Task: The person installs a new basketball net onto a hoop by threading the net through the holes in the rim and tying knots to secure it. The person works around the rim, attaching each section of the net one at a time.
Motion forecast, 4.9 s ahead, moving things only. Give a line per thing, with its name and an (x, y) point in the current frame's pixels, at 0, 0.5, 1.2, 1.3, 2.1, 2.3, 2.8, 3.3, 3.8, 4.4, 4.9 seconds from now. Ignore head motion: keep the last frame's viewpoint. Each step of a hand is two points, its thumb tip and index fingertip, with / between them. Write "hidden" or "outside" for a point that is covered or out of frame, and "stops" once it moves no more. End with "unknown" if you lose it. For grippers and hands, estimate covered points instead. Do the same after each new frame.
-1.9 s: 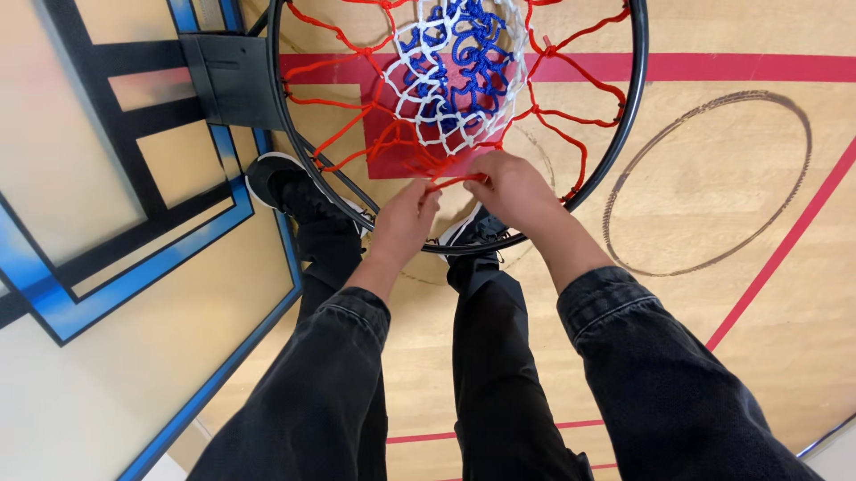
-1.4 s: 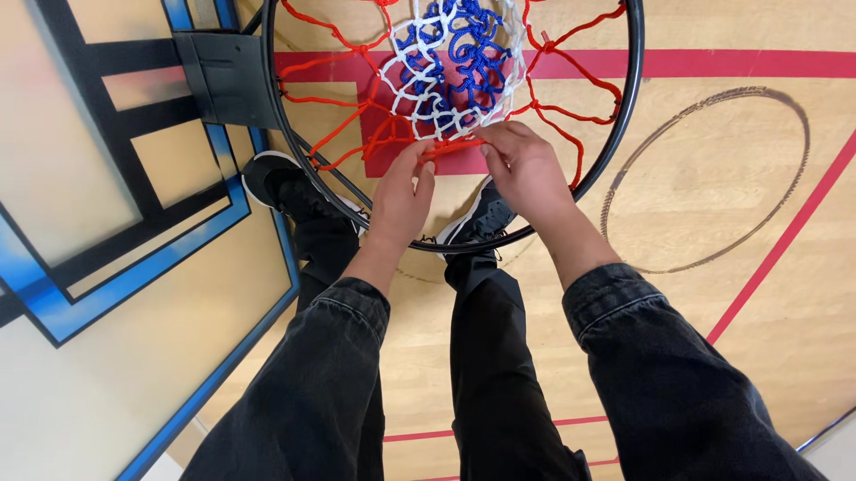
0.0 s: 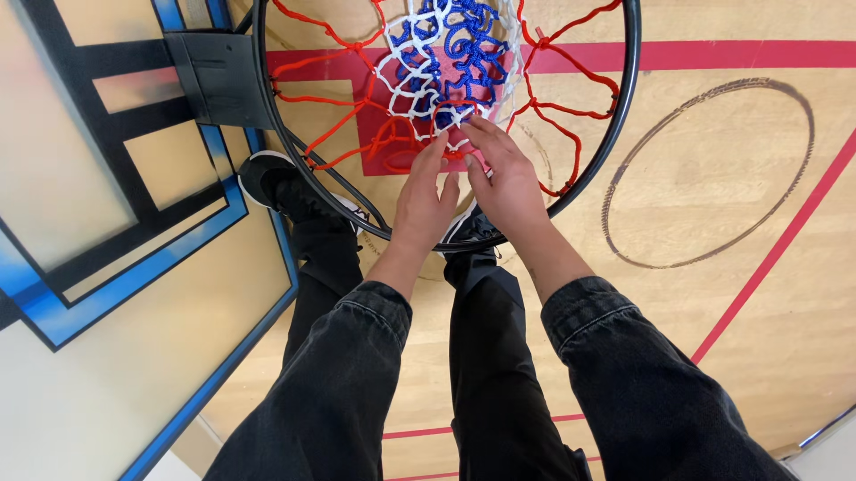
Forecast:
red, white and blue basketball net: (445, 69) (449, 71) (458, 69) (457, 69) (468, 65) (468, 65) (468, 67) (464, 67) (464, 67) (470, 68) (473, 70)
left hand: (454, 174)/(446, 130) (498, 189)/(495, 168) (549, 198)/(554, 190) (556, 198)/(557, 187) (562, 187)/(560, 184) (561, 187)/(558, 185) (560, 185)/(557, 185) (555, 186)/(553, 185) (557, 187)/(553, 186) (559, 186)/(564, 200) (558, 184)/(561, 203)
right hand: (471, 156)/(463, 126) (506, 157)/(492, 131) (617, 144)/(638, 119) (609, 147)/(613, 129) (610, 144)/(610, 128) (610, 145)/(610, 128) (608, 147)/(608, 130) (609, 147)/(609, 131) (612, 148)/(596, 150) (605, 147)/(581, 174) (605, 146)/(584, 177)

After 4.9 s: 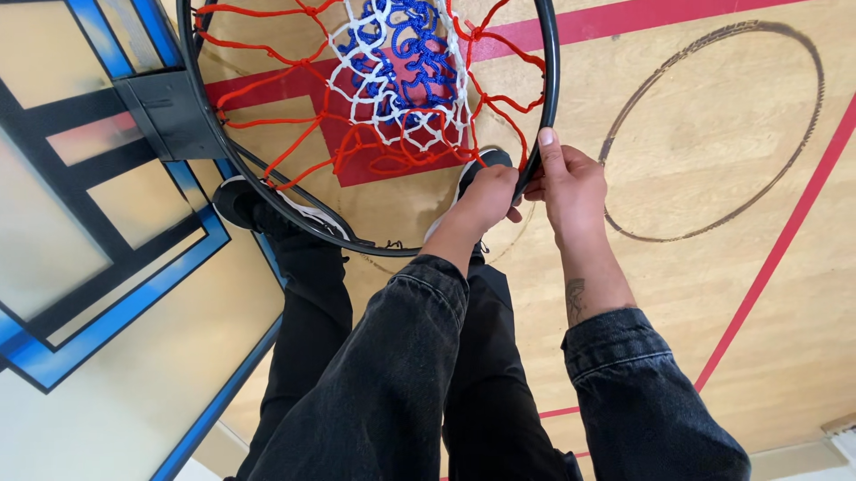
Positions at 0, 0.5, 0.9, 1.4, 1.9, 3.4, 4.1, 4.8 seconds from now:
right hand: (544, 129)/(533, 164) (546, 128)/(533, 165) (547, 130)/(534, 168) (548, 129)/(532, 169) (544, 129)/(531, 176) (547, 134)/(528, 172) (538, 132)/(527, 172) (538, 134)/(520, 189)

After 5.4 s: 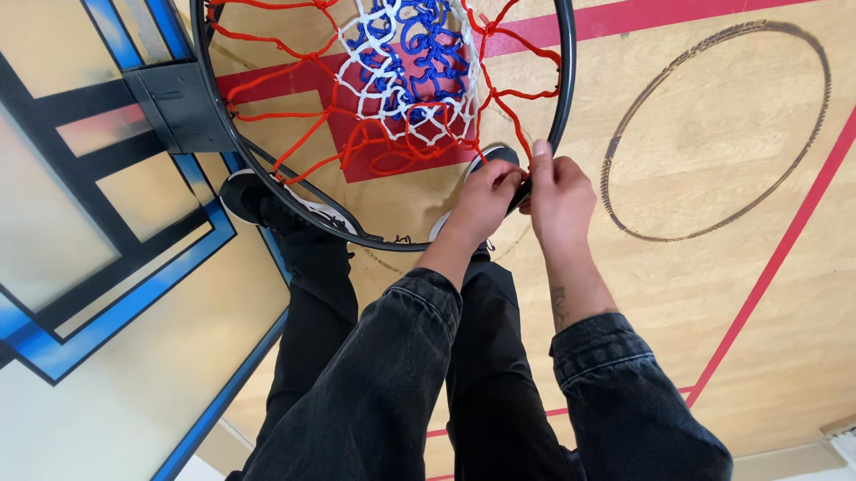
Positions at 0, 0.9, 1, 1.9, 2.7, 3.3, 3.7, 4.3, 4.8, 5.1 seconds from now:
left hand: (520, 174)/(525, 173) (518, 185)/(523, 175) (518, 185)/(523, 176) (520, 172)/(520, 163) (533, 171)/(523, 169) (531, 164)/(529, 162) (530, 169)/(531, 159) (535, 171)/(533, 158) (519, 168)/(519, 166) (516, 168)/(511, 162)
right hand: (540, 141)/(530, 178) (519, 177)/(536, 193) (518, 177)/(535, 193) (528, 176)/(537, 185) (528, 166)/(548, 178) (525, 172)/(544, 177) (525, 176)/(546, 176) stops

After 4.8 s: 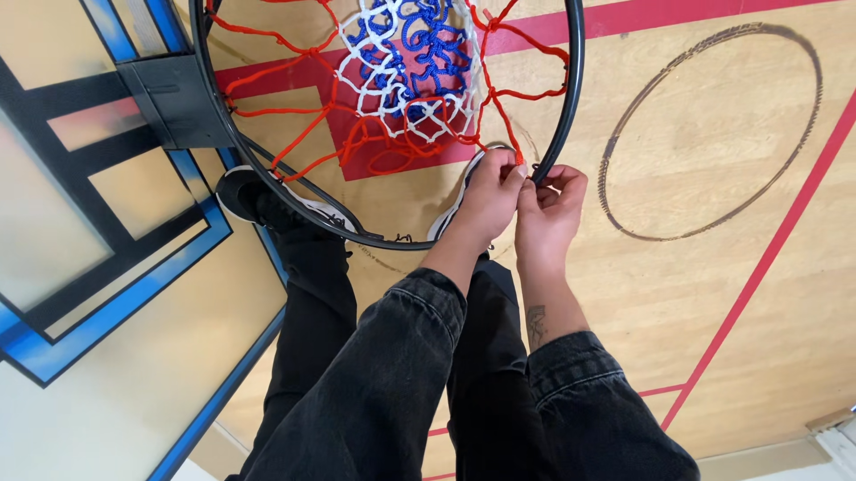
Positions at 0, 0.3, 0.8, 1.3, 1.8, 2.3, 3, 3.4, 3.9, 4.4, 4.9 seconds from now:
red, white and blue basketball net: (408, 68) (409, 68) (410, 61) (410, 64) (410, 56) (412, 49) (423, 47) stops
left hand: (522, 168)/(522, 166) (520, 168)/(514, 162) (517, 154)/(511, 149) (495, 159)/(484, 152) (460, 149)/(460, 135) (500, 113)/(507, 93) (554, 98)/(561, 76) (563, 101)/(568, 72) (571, 100)/(562, 74) (577, 96)/(568, 71) (583, 94)/(579, 81)
right hand: (528, 182)/(550, 172) (529, 179)/(552, 170) (529, 180)/(548, 172) (531, 172)/(556, 163) (570, 93)/(570, 86) (594, 68)/(587, 69) (592, 68)/(581, 82) (590, 69)/(566, 61) (585, 71)/(564, 67) stops

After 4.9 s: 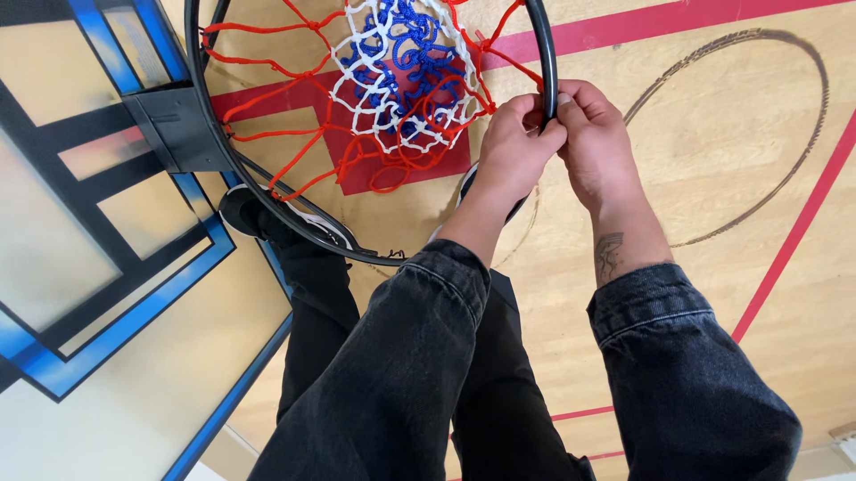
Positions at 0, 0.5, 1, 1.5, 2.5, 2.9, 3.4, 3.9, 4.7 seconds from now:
left hand: (561, 120)/(558, 106) (557, 128)/(557, 110) (559, 131)/(549, 109) (553, 133)/(543, 99) (554, 131)/(544, 108) (552, 133)/(544, 109) (551, 131)/(545, 115) (548, 134)/(539, 114) (545, 137)/(540, 124)
right hand: (559, 100)/(542, 94) (552, 102)/(546, 98) (553, 102)/(551, 100) (564, 99)/(558, 99) (565, 103)/(562, 102) (567, 105)/(564, 101) (562, 99)/(559, 99) (561, 104)/(557, 108) (568, 101)/(566, 106)

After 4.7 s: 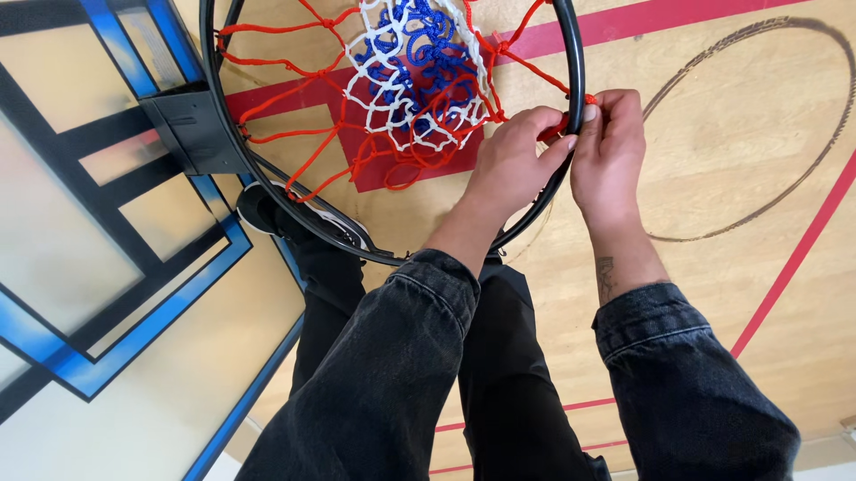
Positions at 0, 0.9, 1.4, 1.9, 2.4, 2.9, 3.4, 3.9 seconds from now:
red, white and blue basketball net: (419, 76) (414, 69) (402, 77) (389, 77) (376, 80) (363, 73) (344, 67) (323, 71)
left hand: (570, 141)/(564, 126) (555, 128)/(559, 112) (526, 142)/(532, 137) (489, 152)/(500, 141) (481, 155)/(475, 154) (420, 169)/(426, 144) (390, 169)/(396, 148) (372, 164)/(382, 145)
right hand: (596, 105)/(594, 110) (605, 104)/(588, 95) (605, 103)/(589, 102) (609, 107)/(593, 95) (609, 111)/(593, 92) (557, 125)/(606, 86) (537, 110)/(612, 48) (531, 102)/(601, 18)

